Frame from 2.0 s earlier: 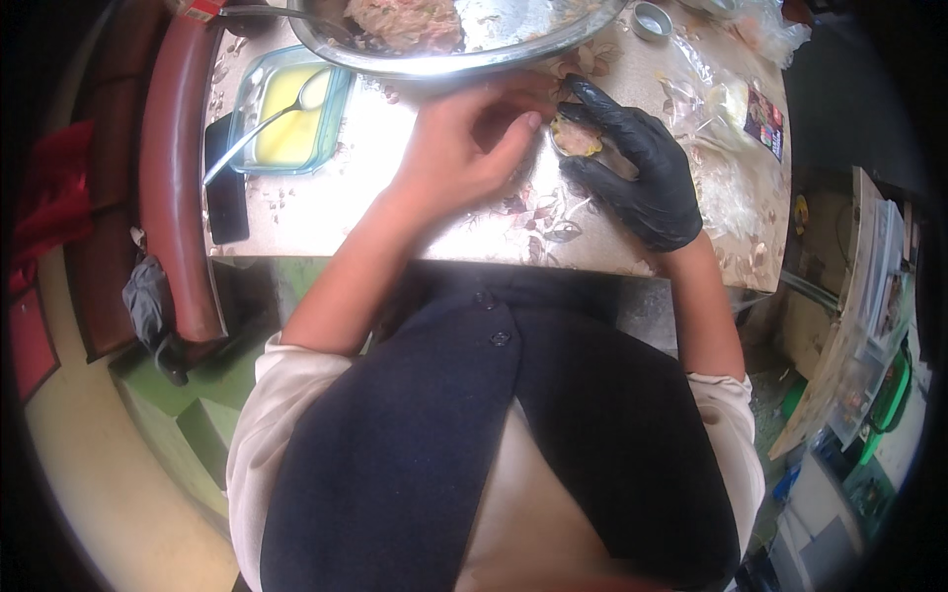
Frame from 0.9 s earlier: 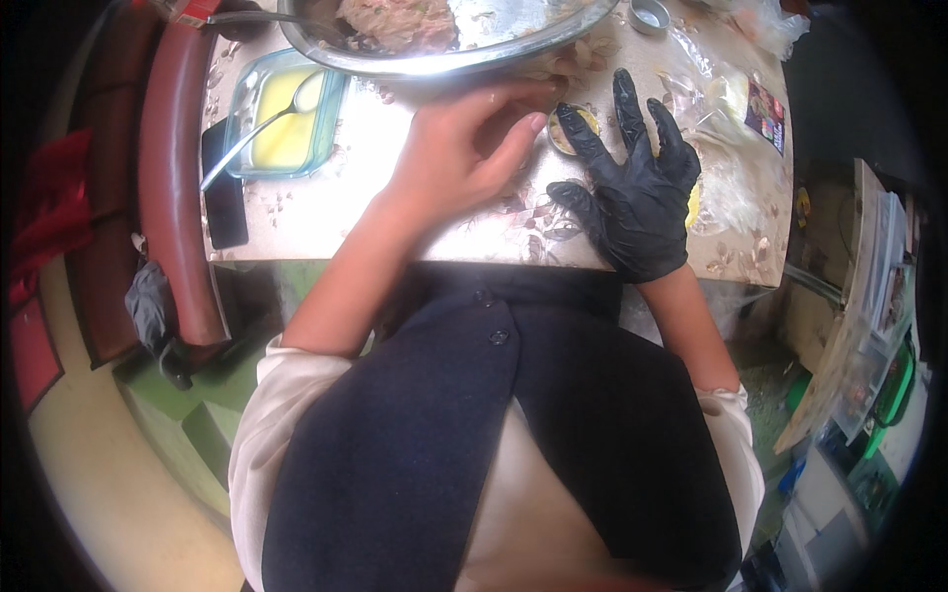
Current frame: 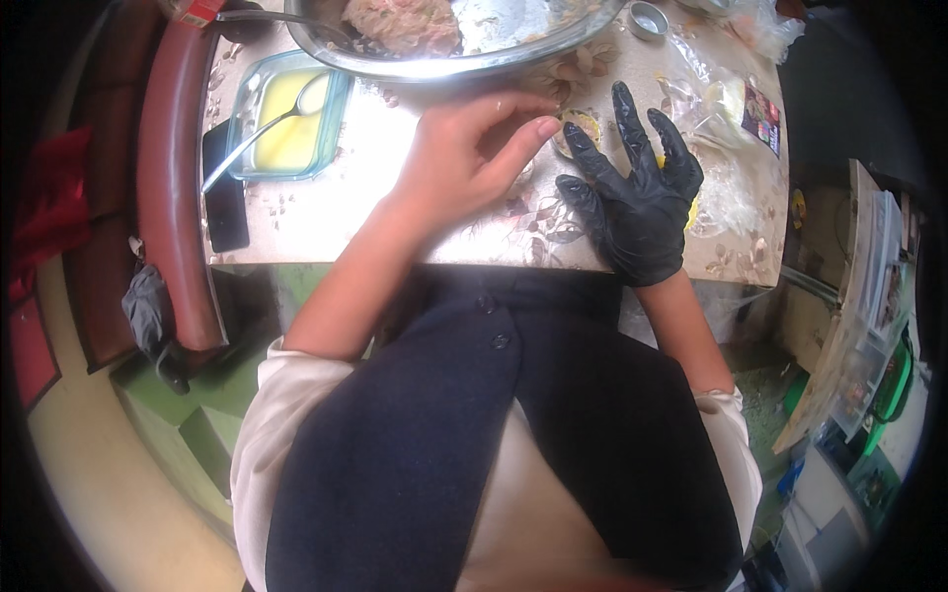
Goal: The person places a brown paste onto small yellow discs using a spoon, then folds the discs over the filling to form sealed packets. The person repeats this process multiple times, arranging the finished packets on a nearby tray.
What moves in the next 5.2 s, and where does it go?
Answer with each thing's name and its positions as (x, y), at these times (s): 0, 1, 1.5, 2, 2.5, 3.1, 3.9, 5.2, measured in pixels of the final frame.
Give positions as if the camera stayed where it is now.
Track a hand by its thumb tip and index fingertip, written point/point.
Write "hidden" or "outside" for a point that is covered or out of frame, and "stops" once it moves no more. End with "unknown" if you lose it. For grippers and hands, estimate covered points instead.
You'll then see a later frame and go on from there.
filled yellow dumpling in metal cup: (575, 132) (577, 135) (586, 143) (587, 146) (585, 146) (625, 147) (662, 129) hidden
left hand: (552, 128)/(545, 108) (553, 129)/(546, 115) (548, 126)/(544, 114) (549, 124)/(542, 112) (549, 123)/(541, 114) (537, 120)/(543, 115) (543, 184)/(553, 163) (498, 159)/(484, 123)
right hand: (563, 178)/(568, 136) (569, 169)/(603, 96) (557, 165)/(604, 91) (567, 167)/(581, 114) (589, 184)/(594, 136) (589, 157)/(656, 85) (623, 132)/(692, 59) unknown

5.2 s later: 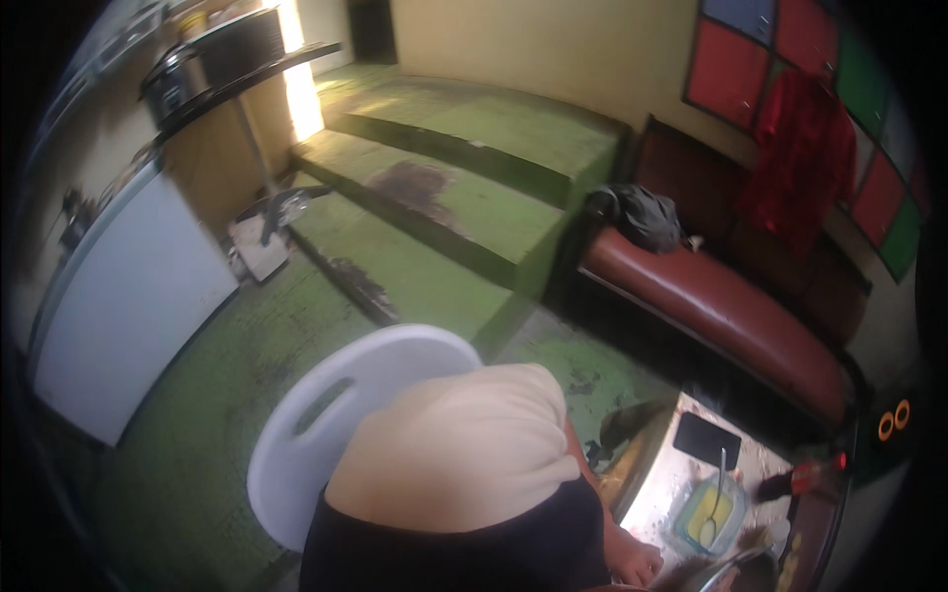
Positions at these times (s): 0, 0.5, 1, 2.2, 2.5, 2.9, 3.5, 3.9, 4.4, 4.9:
black smartphone: (707, 441) (707, 441) (707, 441) (707, 441) (707, 441) (707, 441) (707, 441) (707, 441) (707, 441) (716, 419)
left hand: outside outside outside (645, 487)/(668, 493) (677, 509)/(700, 507) outside outside outside (692, 431)/(735, 381) (700, 411)/(734, 385)

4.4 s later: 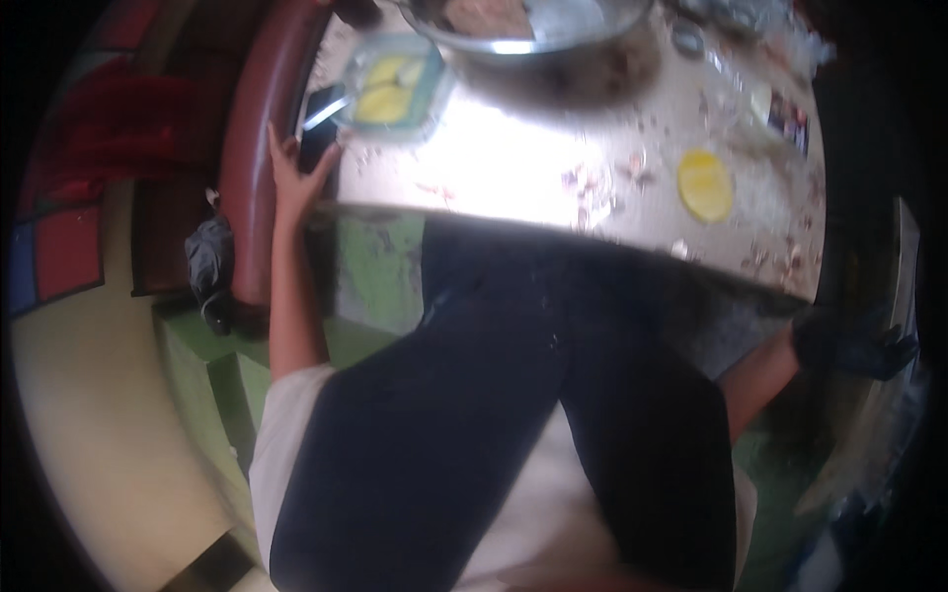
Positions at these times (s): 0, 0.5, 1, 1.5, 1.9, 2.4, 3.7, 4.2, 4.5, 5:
black smartphone: (318, 130) (305, 135) (281, 182) (352, 269) hidden hidden (902, 304) (902, 304) (902, 304) hidden
small metal mold cup: (687, 40) (687, 40) (687, 40) (687, 40) (687, 40) (687, 40) (687, 40) (687, 40) (687, 40) (628, 81)
left hand: (333, 149)/(270, 128) (315, 147)/(284, 118) (300, 188)/(301, 189) (354, 265)/(365, 260) (275, 202)/(293, 189) unknown
right hand: (876, 285)/(898, 332) (881, 307)/(898, 338) unknown

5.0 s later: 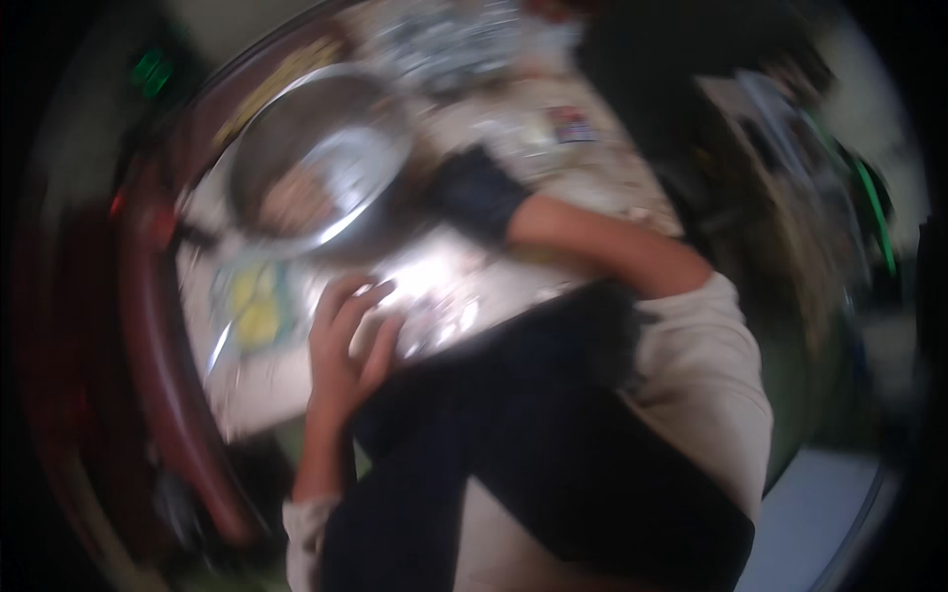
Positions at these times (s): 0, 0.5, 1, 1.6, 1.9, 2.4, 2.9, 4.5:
small metal mold cup: (425, 190) (400, 262) (402, 276) stops
left hand: (388, 319)/(386, 283) (418, 281)/(429, 243) (423, 292)/(412, 244) (427, 294)/(413, 249) (427, 291)/(412, 248) (425, 293)/(413, 246) (424, 294)/(412, 246) (537, 255)/(525, 248)
right hand: (446, 211)/(442, 205) (565, 266)/(550, 237) (562, 255)/(545, 239) (564, 254)/(546, 239) (564, 253)/(546, 240) (561, 251)/(550, 239) (566, 250)/(558, 242) (563, 252)/(548, 237)

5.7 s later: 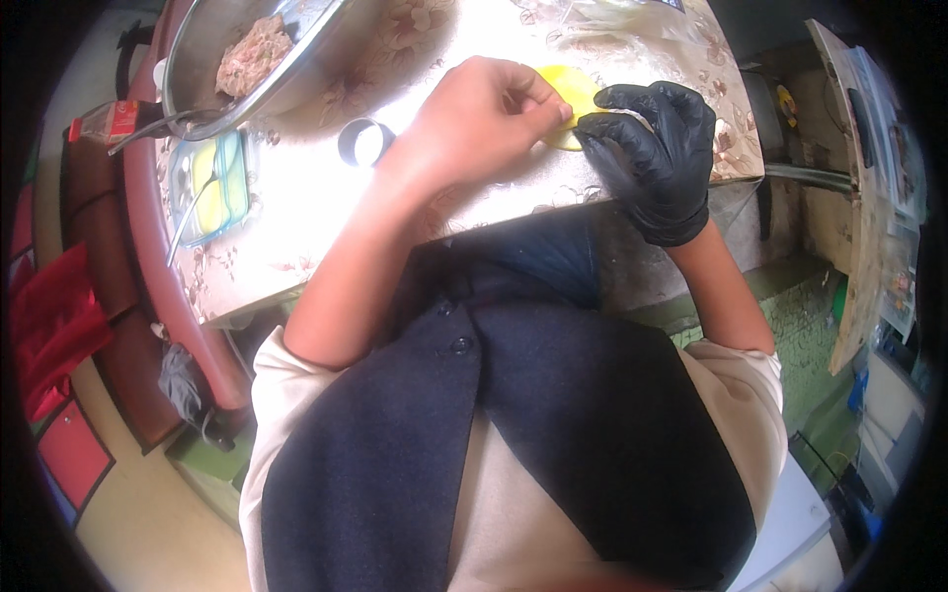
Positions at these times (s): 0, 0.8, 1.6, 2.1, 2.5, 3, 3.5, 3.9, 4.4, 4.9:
round yellow wrapper: (570, 101) (577, 96) (334, 224) (264, 284) (215, 259) (193, 241) (187, 259) (188, 246) stops
left hand: (562, 110)/(546, 116) (566, 98)/(547, 100) (282, 211)/(333, 190) (237, 287)/(253, 263) (189, 275)/(204, 238) (163, 257)/(176, 212) (165, 270)/(174, 227) (162, 256)/(171, 214) (166, 246)/(172, 204) (162, 247)/(164, 203)
right hand: (591, 132)/(593, 125) (591, 151)/(596, 125) (327, 277)/(289, 252) (258, 217)/(241, 156) (252, 287)/(206, 256) (242, 289)/(189, 227) (227, 225)/(197, 190) (226, 295)/(172, 253) (227, 297)/(173, 236) (230, 315)/(185, 261)

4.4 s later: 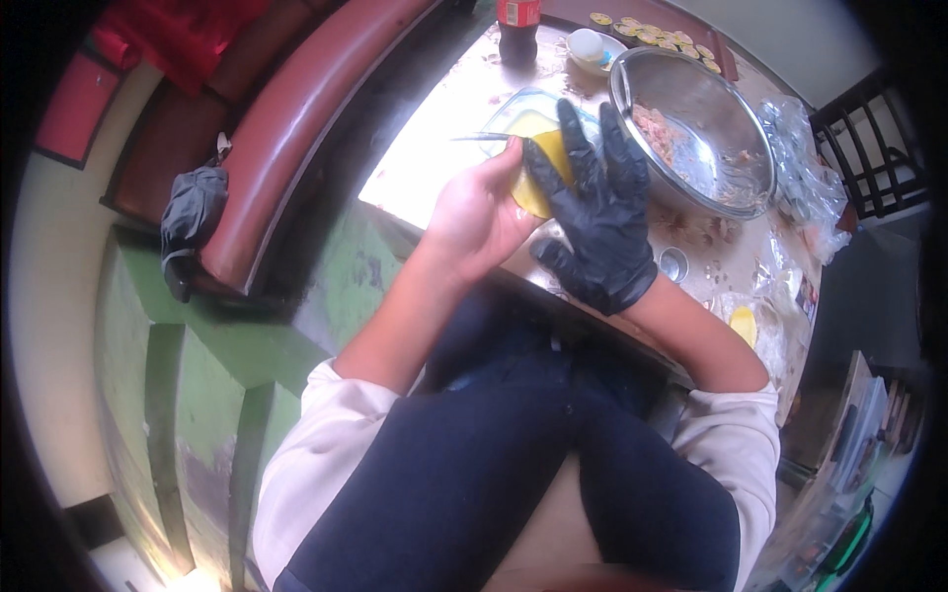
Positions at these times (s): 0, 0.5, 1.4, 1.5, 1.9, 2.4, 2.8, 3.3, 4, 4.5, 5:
round yellow wrapper: (542, 172) (557, 169) (668, 255) (667, 256) (664, 263) (663, 266) (671, 267) stops
metal meat-paste spoon: (627, 89) (627, 89) (627, 89) (627, 89) (627, 89) (627, 89) (627, 89) (641, 100) (661, 115) (675, 131) (658, 131)
left hand: (505, 137)/(555, 131) (507, 133)/(562, 125) (675, 238)/(663, 228) (663, 247)/(653, 225) (644, 247)/(641, 229) (641, 249)/(635, 228) (660, 204)/(666, 189) (617, 102)/(607, 95) (609, 94)/(626, 92) (624, 121)/(645, 123) (636, 107)/(633, 104)
right hand: (517, 237)/(529, 145) (525, 255)/(533, 176) (684, 259)/(685, 254) (683, 262)/(685, 255) (682, 265)/(683, 257) (696, 279)/(695, 256) (742, 257)/(727, 246) (725, 218)/(703, 233) (720, 230)/(701, 244) stops

